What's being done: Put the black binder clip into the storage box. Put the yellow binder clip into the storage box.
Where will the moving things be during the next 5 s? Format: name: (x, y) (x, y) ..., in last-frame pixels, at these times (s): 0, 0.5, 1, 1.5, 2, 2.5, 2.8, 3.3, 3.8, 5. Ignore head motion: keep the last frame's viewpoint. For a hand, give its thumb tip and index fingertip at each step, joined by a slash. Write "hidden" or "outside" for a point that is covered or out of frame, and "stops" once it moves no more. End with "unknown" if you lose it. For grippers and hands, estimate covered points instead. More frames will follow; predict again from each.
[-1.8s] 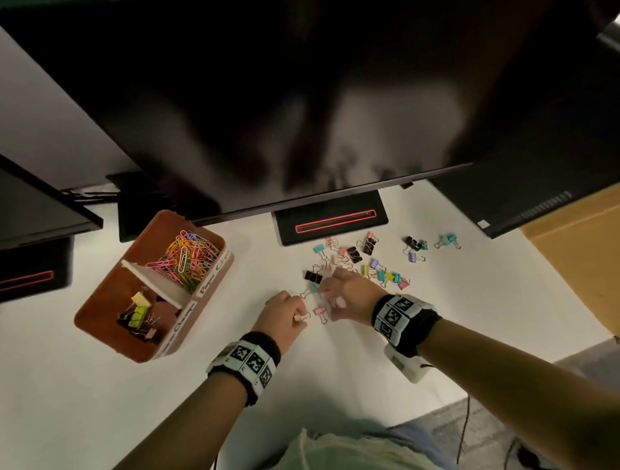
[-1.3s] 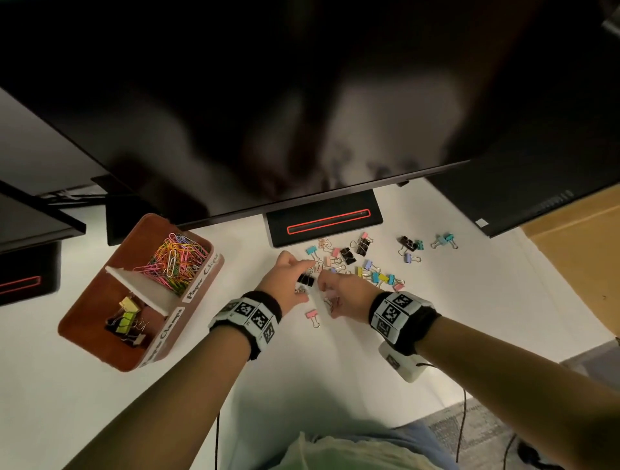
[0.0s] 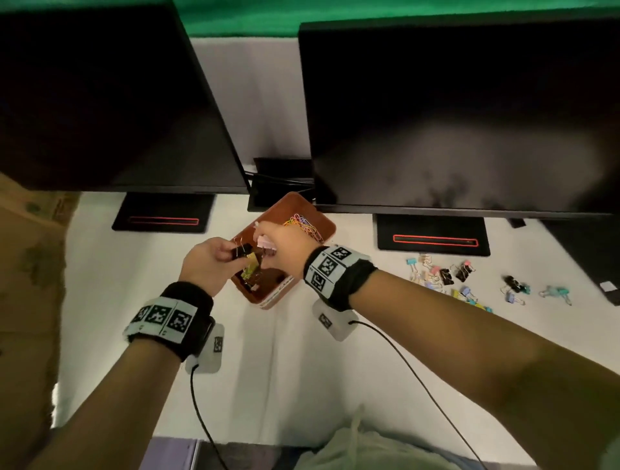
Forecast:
teal binder clip: (411, 262) (411, 262) (411, 262) (397, 280) (381, 300) (340, 290) (313, 283) (263, 270) hidden hidden
black binder clip: (446, 276) (442, 278) (439, 279) (426, 292) (437, 292) (447, 290) (444, 292) (339, 268) hidden hidden
left hand: (252, 261)/(241, 254) (344, 263)/(344, 232) (413, 308)/(424, 269) (403, 294)/(401, 294) (392, 304)/(393, 302) (397, 322)/(405, 311) (398, 321)/(398, 319) (286, 271)/(289, 264) (264, 222)/(280, 229) (417, 275)/(419, 277)
right hand: (263, 264)/(255, 242) (385, 273)/(387, 249) (427, 298)/(431, 264) (418, 296)/(415, 286) (429, 296)/(426, 284) (438, 295)/(435, 282) (434, 298)/(431, 285) (328, 279)/(327, 269) (288, 271)/(290, 247) (486, 290)/(468, 273)

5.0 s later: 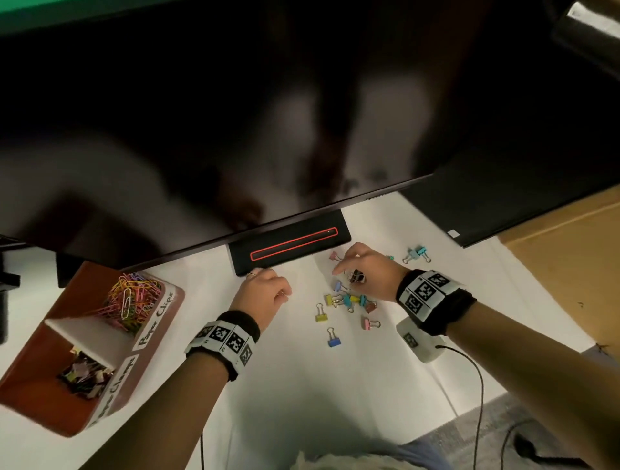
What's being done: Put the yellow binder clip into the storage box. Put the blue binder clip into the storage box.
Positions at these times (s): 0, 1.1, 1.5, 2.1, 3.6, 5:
yellow binder clip: (321, 315) (287, 312) (250, 333) hidden hidden hidden
blue binder clip: (333, 340) (333, 340) (333, 340) (333, 340) (333, 340) (355, 313)
bunch of blue and black binder clips: (357, 277) (333, 299) (313, 310) (292, 322) hidden hidden
teal binder clip: hidden hidden hidden hidden (364, 310) (378, 316)
left hand: (284, 292)/(289, 291) (294, 321)/(290, 302) (259, 341)/(251, 326) (245, 361)/(230, 358) (334, 341)/(332, 317) (359, 317)/(356, 308)
right hand: (352, 283)/(332, 270) (332, 312)/(328, 302) (310, 324)/(309, 317) (287, 334)/(286, 325) (373, 338)/(368, 310) (380, 313)/(377, 312)

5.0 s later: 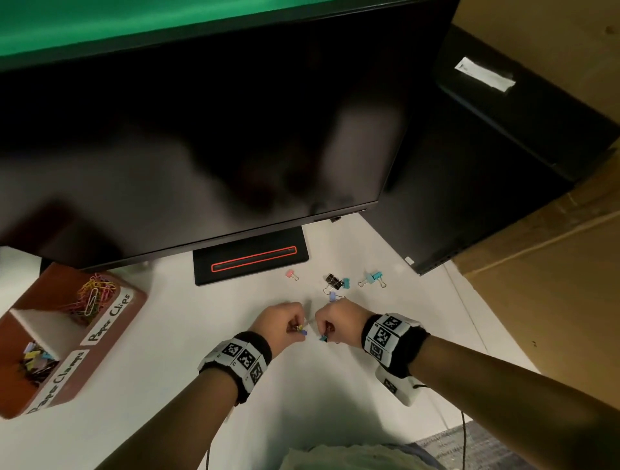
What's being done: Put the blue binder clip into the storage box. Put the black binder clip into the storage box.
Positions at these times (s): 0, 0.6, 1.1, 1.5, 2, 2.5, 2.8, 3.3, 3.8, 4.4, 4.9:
blue binder clip: (302, 331) (300, 293) (291, 312) (282, 316) (153, 340) hidden hidden hidden hidden hidden hidden
small pink binder clip: (291, 274) (292, 284) (294, 293) hidden hidden hidden hidden hidden hidden hidden hidden
teal binder clip: (324, 336) (334, 312) (324, 321) (323, 326) (225, 341) hidden hidden hidden hidden hidden hidden
black binder clip: (333, 281) (333, 281) (333, 281) (333, 281) (333, 281) (333, 281) (333, 281) (333, 281) (330, 282) (307, 292) (291, 300)
teal binder clip: (377, 276) (377, 276) (377, 276) (377, 276) (377, 276) (377, 276) (377, 276) (375, 280) (373, 284) (344, 286) (321, 288)
left hand: (304, 335)/(301, 326) (300, 293)/(297, 291) (292, 314)/(288, 314) (282, 317)/(276, 316) (157, 349)/(145, 350) outside (72, 333)/(86, 320) (311, 314)/(327, 281) (331, 296)/(340, 279) (317, 307)/(313, 283) (302, 314)/(297, 289)
right hand: (326, 333)/(325, 332) (338, 313)/(335, 311) (327, 319)/(324, 318) (326, 324)/(323, 323) (230, 336)/(226, 338) outside (144, 337)/(138, 322) (365, 293)/(362, 266) (370, 290)/(365, 284) (337, 284)/(321, 267) (320, 294)/(314, 286)

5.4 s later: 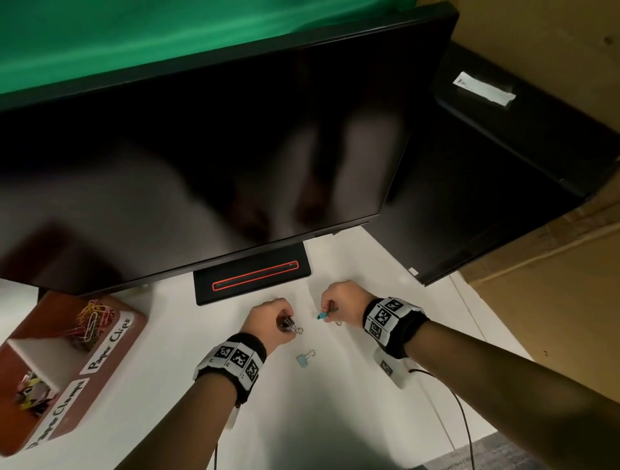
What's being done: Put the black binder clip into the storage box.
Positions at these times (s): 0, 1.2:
black binder clip: (286, 323) (242, 348)
teal binder clip: (323, 315) (307, 357)
left hand: (295, 333)/(292, 317) (254, 363)/(251, 353)
right hand: (325, 318)/(325, 312) (305, 368)/(299, 362)

